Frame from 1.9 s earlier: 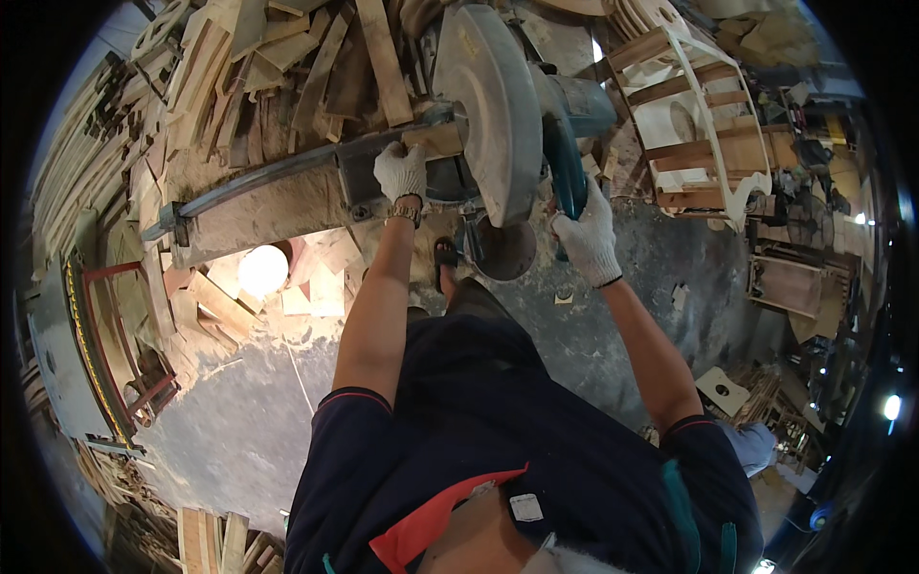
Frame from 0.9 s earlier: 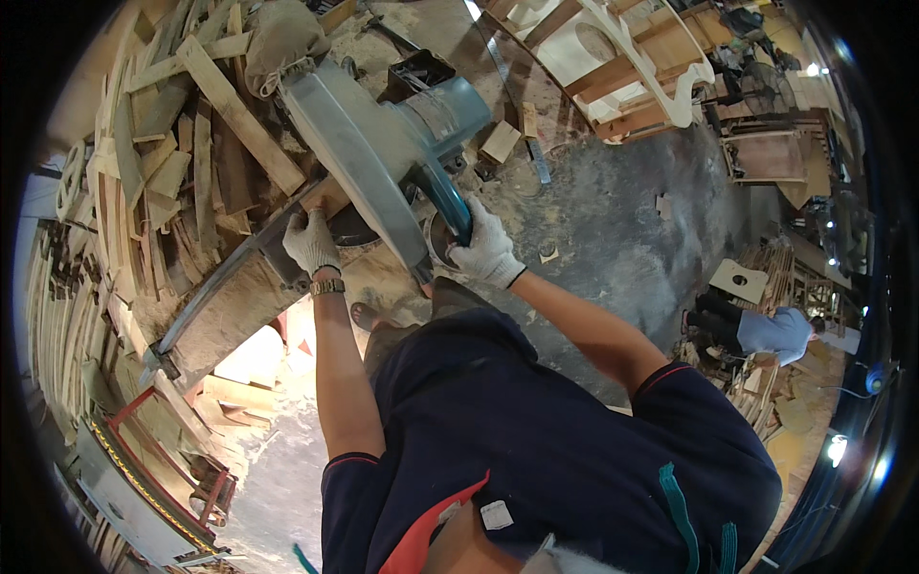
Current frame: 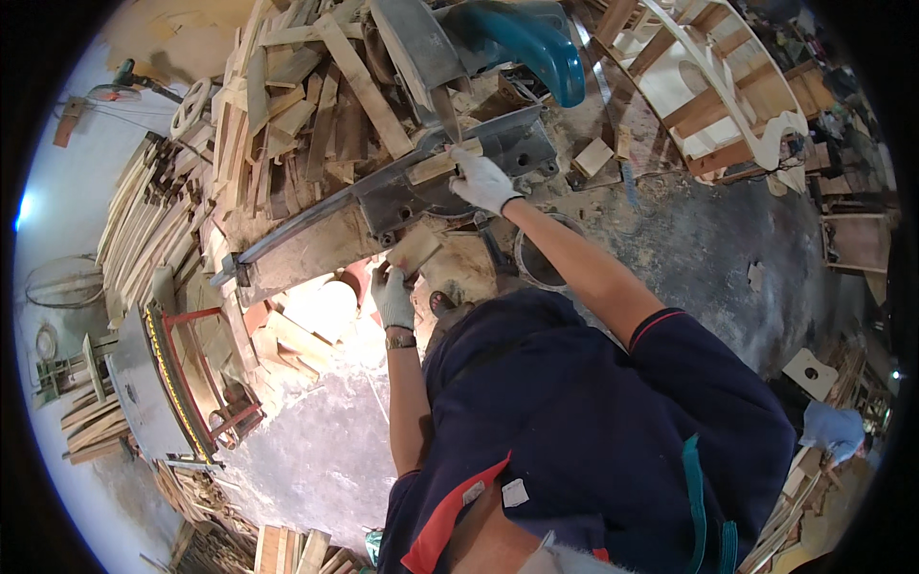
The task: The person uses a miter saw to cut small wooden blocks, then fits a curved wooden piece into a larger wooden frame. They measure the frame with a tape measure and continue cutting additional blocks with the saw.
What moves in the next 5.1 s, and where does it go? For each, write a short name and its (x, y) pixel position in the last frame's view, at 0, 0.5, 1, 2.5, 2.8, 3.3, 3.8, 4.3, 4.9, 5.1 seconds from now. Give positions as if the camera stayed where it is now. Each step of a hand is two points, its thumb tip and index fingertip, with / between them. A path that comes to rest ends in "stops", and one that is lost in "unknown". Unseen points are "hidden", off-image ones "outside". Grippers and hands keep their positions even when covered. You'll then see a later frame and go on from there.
small wooden block: (414, 250) (402, 329) (432, 328) (492, 473) (467, 465) (549, 368) (708, 299) (794, 215) (714, 39) (670, 25)
short wooden strip: (442, 162) (518, 195) (535, 148) hidden hidden hidden hidden hidden hidden hidden
small wooden block: (592, 158) (592, 158) (592, 158) (592, 158) (592, 158) (592, 158) (592, 158) (560, 163) (570, 216) (646, 253)
left hand: (396, 263)/(394, 260) (389, 339)/(388, 339) (420, 344)/(418, 344) (495, 470)/(498, 468) (463, 464)/(454, 463) (534, 364)/(518, 354) (701, 293)/(694, 280) (557, 177)/(539, 149) (578, 209)/(544, 208) (649, 238)/(621, 253)
right hand: (453, 176)/(445, 147) (535, 203)/(531, 195) (524, 160)/(529, 138) (455, 465)/(447, 448) (541, 288)/(546, 273) (637, 344)/(635, 340) (689, 306)/(700, 284) (778, 219)/(783, 197) (711, 44)/(713, 37) (665, 28)/(671, 26)

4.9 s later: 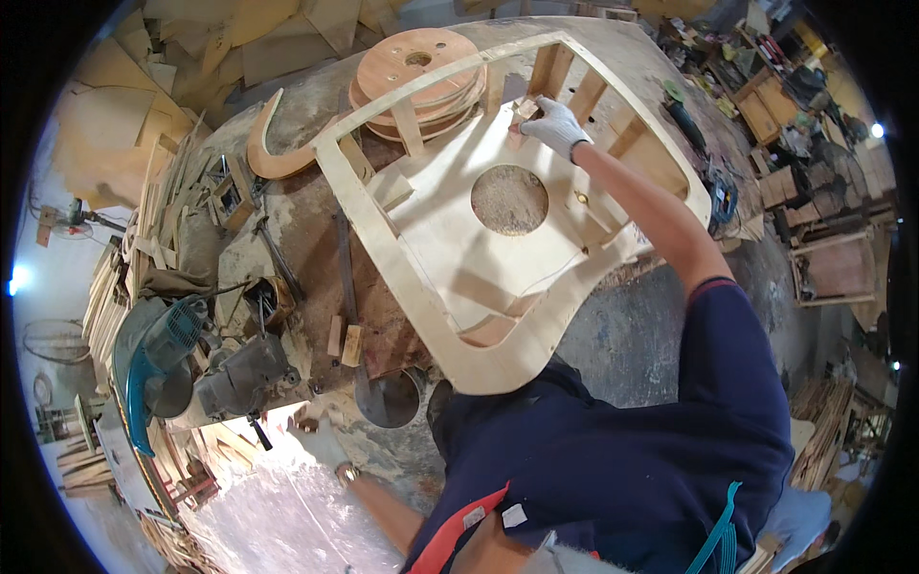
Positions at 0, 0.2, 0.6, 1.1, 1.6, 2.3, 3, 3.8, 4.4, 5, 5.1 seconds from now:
small wooden block: (523, 118) (493, 106) (487, 112) (486, 115) (487, 114) (495, 116) stops
small wooden block: (303, 423) (319, 481) (354, 314) (391, 174) (395, 168) (404, 160) (418, 148) stops
small wooden block: (352, 346) (352, 346) (352, 346) (352, 346) (352, 346) (352, 346) (304, 321) (493, 259) (482, 281) (488, 295) (499, 289)
left hand: (320, 411)/(290, 413) (328, 467)/(300, 478) (379, 299)/(315, 301) (415, 160)/(378, 170) (413, 161)/(383, 166) (460, 125)/(424, 127) (323, 313)/(281, 324) (498, 266)/(490, 255) (486, 289)/(482, 272) (492, 273)/(465, 243) (495, 274)/(457, 247)
right hand: (512, 132)/(530, 111) (483, 115)/(501, 104) (477, 123)/(490, 112) (476, 131)/(489, 120) (478, 130)/(492, 115) (495, 124)/(508, 100) (516, 177)/(493, 150) (602, 223)/(591, 218) (607, 228)/(588, 226) (601, 226)/(574, 208) (592, 226)/(567, 203)

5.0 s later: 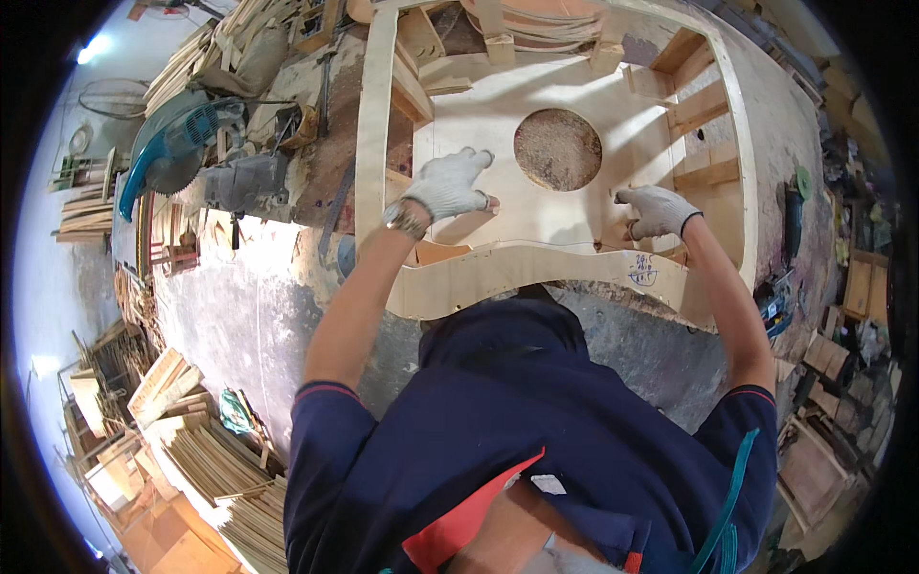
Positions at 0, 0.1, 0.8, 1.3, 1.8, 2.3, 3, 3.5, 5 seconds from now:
left hand: (487, 203)/(483, 160) (474, 204)/(457, 158) (416, 357)/(416, 359) (442, 444)/(439, 445) (528, 478)/(519, 482) (518, 494)/(509, 495) (468, 549)/(469, 550) (411, 556)/(416, 557) (365, 547)/(366, 545)
right hand: (633, 237)/(622, 202) (623, 231)/(618, 192) (575, 363)/(578, 356) (606, 284)/(612, 273) (594, 223)/(593, 229) (560, 316)/(565, 307) (458, 386)/(466, 372) (393, 413)/(389, 400) (415, 530)/(410, 525)

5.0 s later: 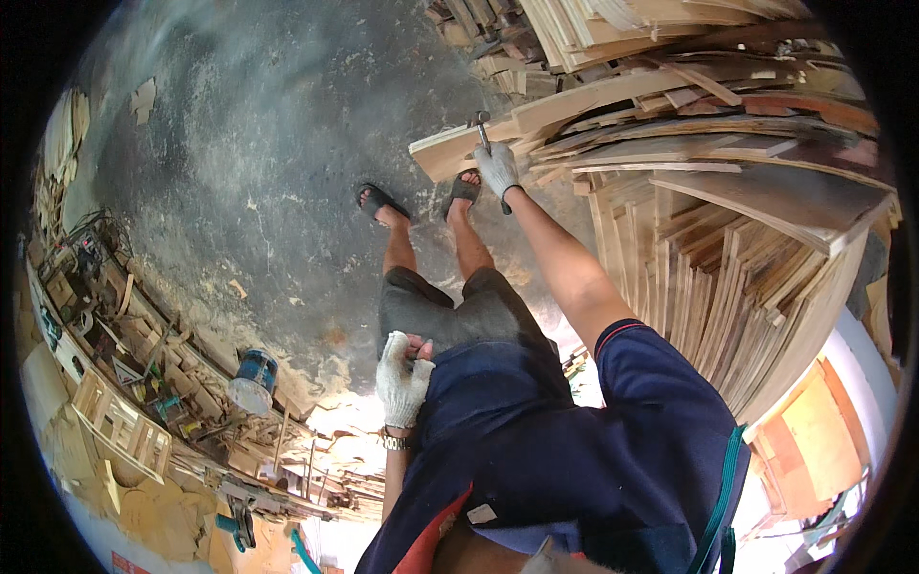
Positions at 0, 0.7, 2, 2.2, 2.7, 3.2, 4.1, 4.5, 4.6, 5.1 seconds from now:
claw hammer: (487, 143) (490, 150) (485, 168) (503, 164) (501, 161) (533, 174) (542, 169) (531, 166) (529, 166) (515, 162)
plywood panel with round hole: (471, 149) (471, 149) (496, 144) (476, 149) (472, 146) (497, 153) (505, 156) stops
plywood panel with round hole: hidden hidden hidden hidden (483, 150) (508, 160) (515, 168) (547, 158) (514, 172) hidden
left hand: (429, 346)/(420, 346) (425, 334)/(412, 335) (453, 167)/(445, 163) (435, 183)/(424, 181) (429, 180)/(418, 177) (475, 193)/(458, 188) (479, 193)/(474, 188) (476, 189)/(471, 183) (482, 192)/(478, 186) (485, 189)/(480, 183)
right hand: (477, 144)/(480, 158) (477, 152)/(483, 163) (476, 176)/(482, 184) (491, 174)/(499, 185) (481, 161)/(484, 167) (514, 185)/(516, 191) (554, 175)/(564, 174) (513, 178)/(517, 170) (525, 180)/(531, 176) (521, 186)/(536, 189)

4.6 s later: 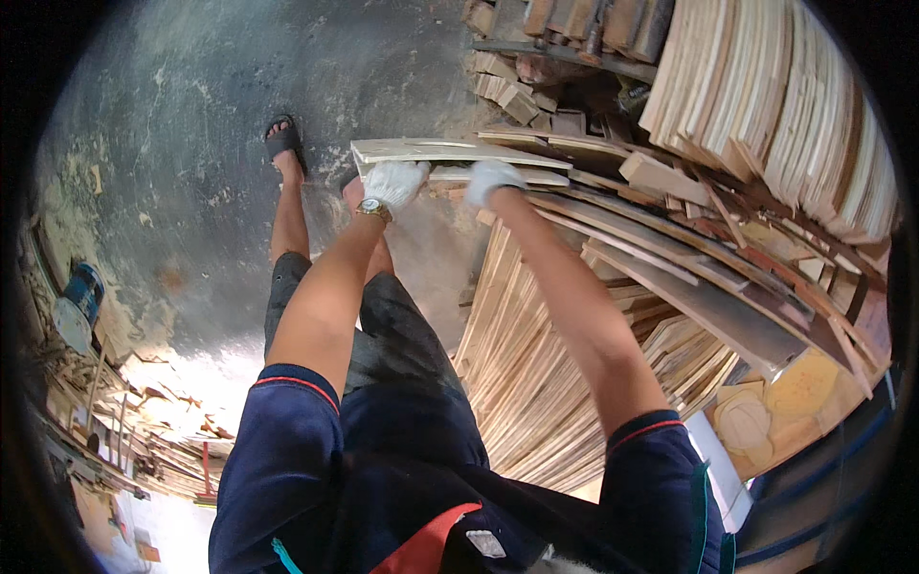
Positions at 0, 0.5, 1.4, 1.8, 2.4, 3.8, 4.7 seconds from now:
claw hammer: (484, 176) (476, 166) (471, 169) (517, 173) (303, 126) hidden hidden
plywood panel with round hole: (459, 152) (458, 157) (450, 159) (345, 181) (131, 299) hidden hidden
left hand: (417, 178)/(415, 169) (421, 176)/(418, 167) (411, 167)/(406, 163) (280, 225)/(275, 216) (155, 401)/(152, 397) unknown
right hand: (472, 188)/(478, 187) (471, 193)/(482, 203) (469, 207)/(475, 221) (499, 205)/(503, 216) (291, 138)/(286, 152) unknown

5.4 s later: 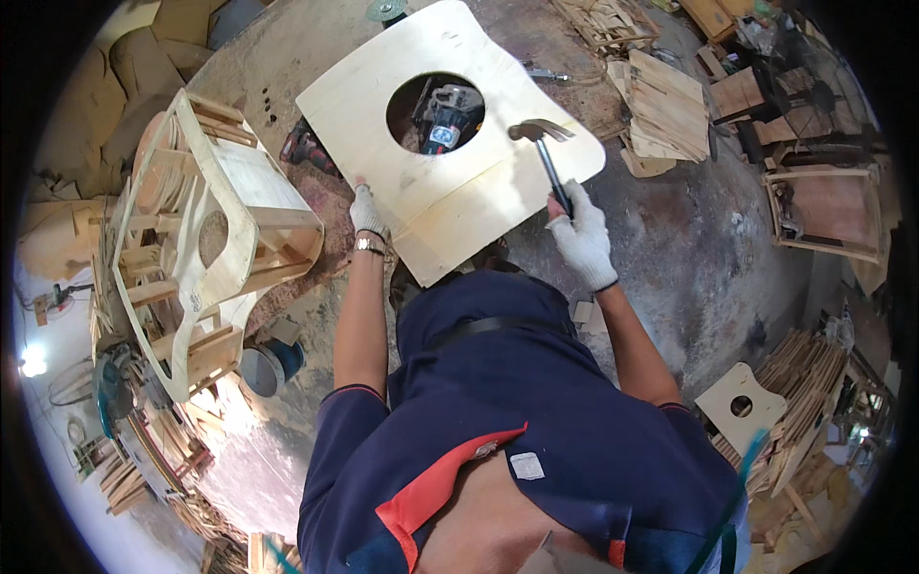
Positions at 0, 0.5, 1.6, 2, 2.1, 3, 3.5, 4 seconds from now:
claw hammer: (549, 165) (436, 102) (409, 73) (530, 143) (542, 164) (587, 108) hidden hidden
plywood panel with round hole: (442, 136) (451, 133) (450, 133) (453, 141) (455, 140) (445, 133) (419, 119) (359, 165)
left hand: (358, 175)/(379, 181) (387, 174)/(392, 186) (382, 173)/(392, 185) (383, 174)/(390, 190) (382, 175)/(388, 190) (410, 229)/(415, 237) (447, 251)/(432, 213) (340, 291)/(311, 276)
right hand: (553, 205)/(560, 196) (455, 128)/(452, 106) (430, 96)/(422, 76) (538, 170)/(544, 156) (550, 192)/(556, 178) (597, 112)/(604, 111) (622, 72)/(586, 74) (406, 93)/(367, 94)

